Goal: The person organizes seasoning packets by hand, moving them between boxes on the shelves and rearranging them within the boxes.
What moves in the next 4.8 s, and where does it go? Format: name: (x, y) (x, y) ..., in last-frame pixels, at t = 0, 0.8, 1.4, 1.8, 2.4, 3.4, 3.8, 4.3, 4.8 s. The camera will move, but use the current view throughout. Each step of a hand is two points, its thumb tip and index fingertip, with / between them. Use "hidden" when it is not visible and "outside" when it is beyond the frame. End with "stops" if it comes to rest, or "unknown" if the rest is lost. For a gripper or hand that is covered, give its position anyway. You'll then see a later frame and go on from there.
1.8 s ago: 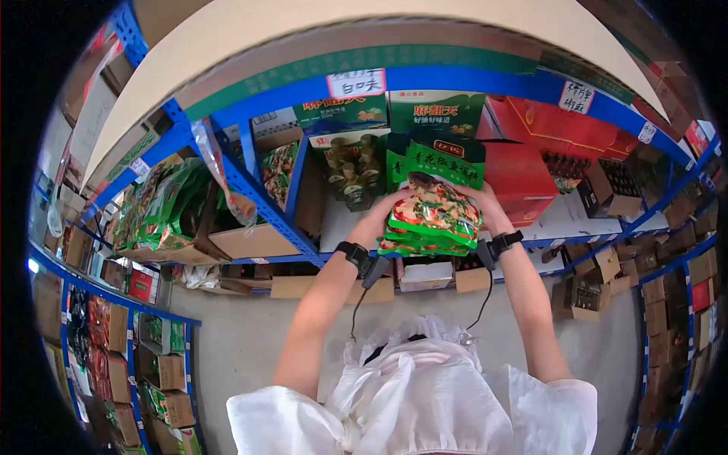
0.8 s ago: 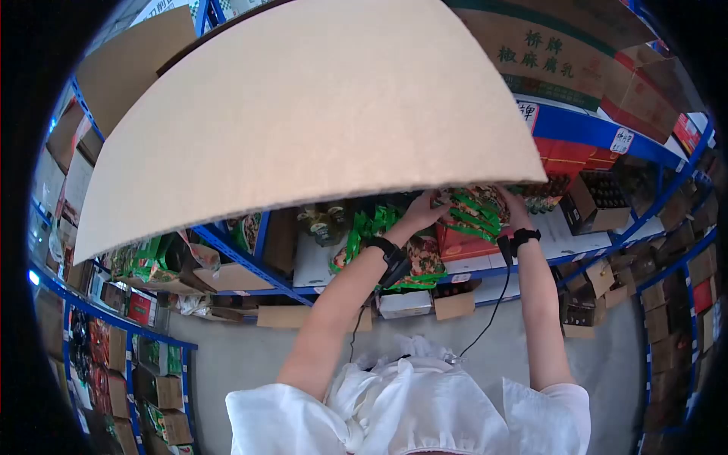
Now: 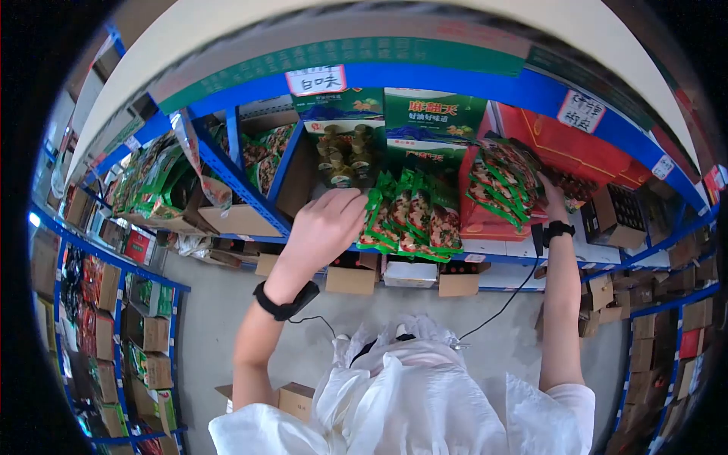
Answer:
stack of green seasoning packets: (503, 180) (486, 176) stops
stack of green seasoning packets: hidden (241, 171) (241, 171) (241, 171) (241, 171) (241, 171) (246, 177) (265, 180) (224, 173)
right hand: (541, 174)/(542, 178) (508, 260)/(509, 260) (369, 253)/(372, 254) unknown

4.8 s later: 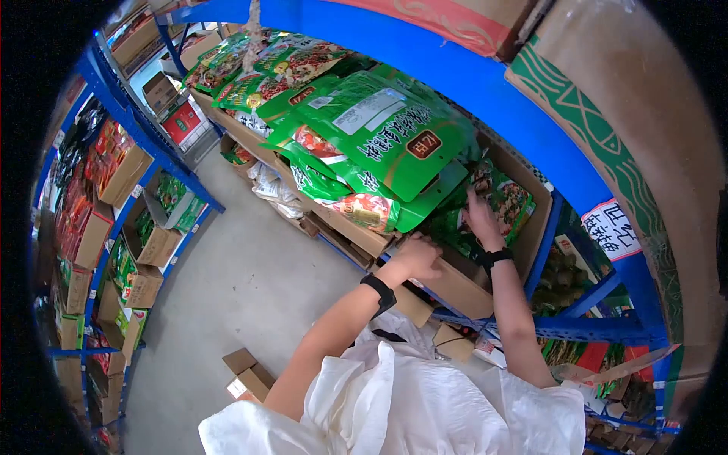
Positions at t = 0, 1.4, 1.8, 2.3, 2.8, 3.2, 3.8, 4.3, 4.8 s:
stack of green seasoning packets: (472, 218) (472, 219) (482, 245) (483, 292) (463, 326) (438, 341) (448, 362) (484, 406) (495, 437)
left hand: (437, 273)/(435, 256) (425, 286)/(433, 259) (440, 278)/(432, 240) (460, 318)/(467, 294) (422, 348)/(447, 289) (398, 349)/(428, 306) (431, 354)/(442, 351) (488, 390)/(483, 398) (502, 420)/(494, 425)
right hand: (468, 208)/(468, 188) (484, 230)/(486, 222) (521, 259)/(523, 255) (533, 313)/(538, 304) (517, 348)/(521, 348) (488, 371)/(493, 368) (472, 392)/(473, 387) (498, 425)/(494, 425) (503, 452)/(505, 446)

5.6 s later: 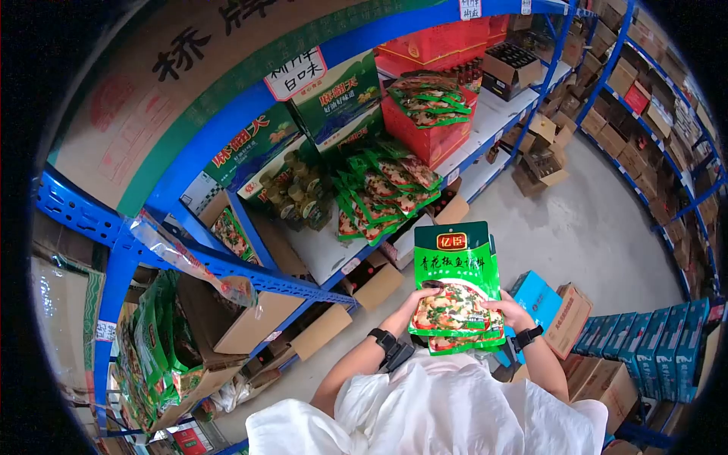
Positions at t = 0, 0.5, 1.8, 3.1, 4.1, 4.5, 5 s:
stack of green seasoning packets: (455, 287) (485, 224) (464, 75) (423, 94) (437, 85) (430, 87) (426, 92)
left hand: (439, 290)/(450, 294) (471, 222)/(479, 229) (449, 46)/(446, 50) (406, 47)/(399, 47) (465, 65)/(462, 63) (466, 65)/(462, 63) (477, 74)/(463, 57)
right hand: (483, 304)/(478, 290) (513, 240)/(507, 227) (477, 48)/(466, 51) (431, 64)/(423, 71) (457, 61)/(446, 64) stops

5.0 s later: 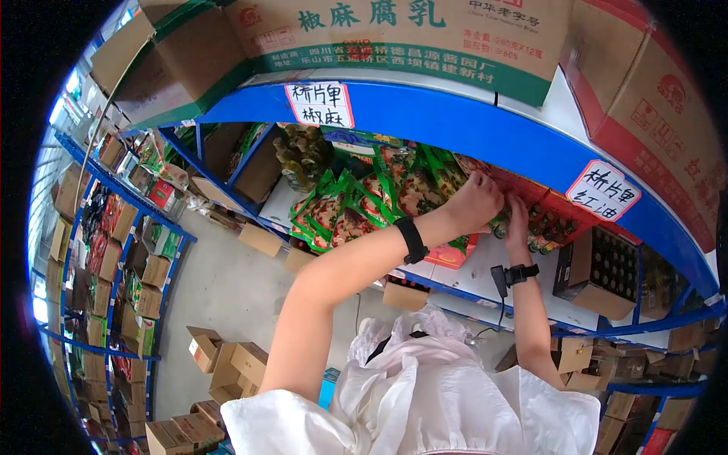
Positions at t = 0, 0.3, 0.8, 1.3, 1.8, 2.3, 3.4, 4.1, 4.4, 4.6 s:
left hand: (483, 227)/(490, 192) (491, 224)/(502, 201) (472, 203)/(479, 191) (484, 217)/(488, 192) (437, 268)/(426, 264) (286, 290)/(282, 288) (191, 231)/(194, 231) (180, 198)/(181, 186) (196, 190)/(197, 174) (201, 186)/(202, 180)
right hand: (512, 196)/(509, 191) (514, 207)/(506, 202) (494, 203)/(498, 195) (511, 204)/(507, 201) (502, 257)/(493, 263) (314, 260)/(313, 272) (194, 226)/(196, 231) (183, 191)/(185, 191) (193, 172)/(197, 171) (207, 153)/(212, 153)

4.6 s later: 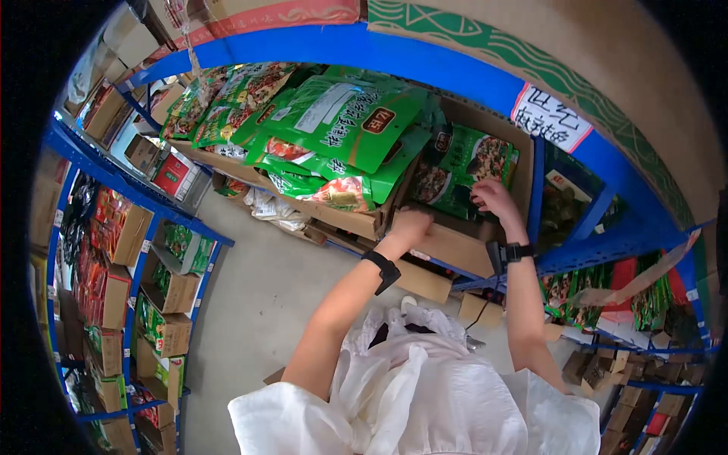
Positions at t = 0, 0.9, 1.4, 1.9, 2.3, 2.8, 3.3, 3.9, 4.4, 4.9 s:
green seasoning packet: hidden hidden hidden (457, 175) (461, 175) (483, 173) (517, 220) (479, 227) (470, 244) (472, 248)
green seasoning packet: hidden hidden hidden hidden hidden (458, 188) (453, 222) (446, 264) (432, 267) (432, 268)
left hand: (428, 236)/(425, 224) (425, 234)/(421, 226) (426, 236)/(424, 226) (441, 239)/(429, 220) (440, 239)/(427, 223) (441, 208)/(437, 206) (453, 199)/(468, 212) (431, 212)/(445, 212) (437, 236)/(445, 228) (441, 245)/(446, 231)
right hand: (474, 189)/(473, 188) (429, 195)/(425, 186) (426, 196)/(423, 183) (450, 181)/(452, 181) (476, 166)/(482, 172) (512, 160)/(520, 166) (539, 216)/(534, 206) (519, 236)/(515, 222) (502, 275)/(497, 263) (501, 271)/(509, 270)

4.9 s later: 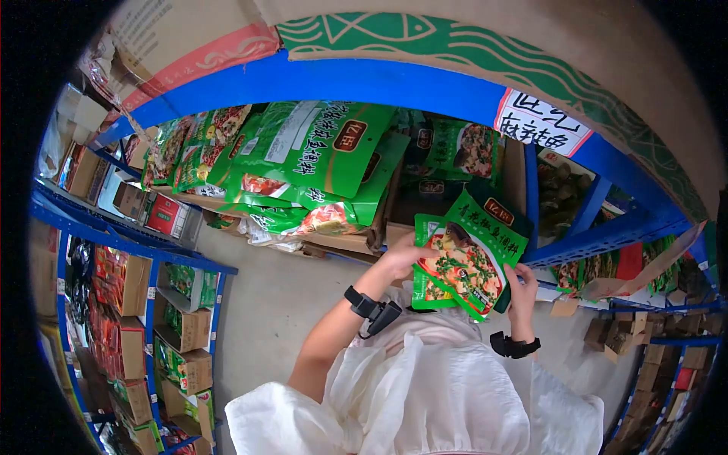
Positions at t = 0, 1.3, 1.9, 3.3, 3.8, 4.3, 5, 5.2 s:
green seasoning packet: (472, 250) (556, 246) (530, 240) (443, 245) (440, 247) stops
green seasoning packet: (433, 279) (451, 208) (435, 204) (443, 252) (440, 253) stops
left hand: (439, 254)/(443, 237) (403, 197)/(427, 196) (437, 227)/(452, 229) (398, 241)/(429, 252) (427, 255)/(435, 256) (420, 265)/(425, 266) (423, 259)/(429, 266) (422, 257)/(431, 261)
right hand: (506, 268)/(514, 266) (575, 279)/(577, 271) (566, 266)/(565, 248) (475, 249)/(472, 245) (471, 241)/(471, 230) (480, 146)/(487, 132) (496, 135)/(491, 134) (511, 133)/(502, 129)

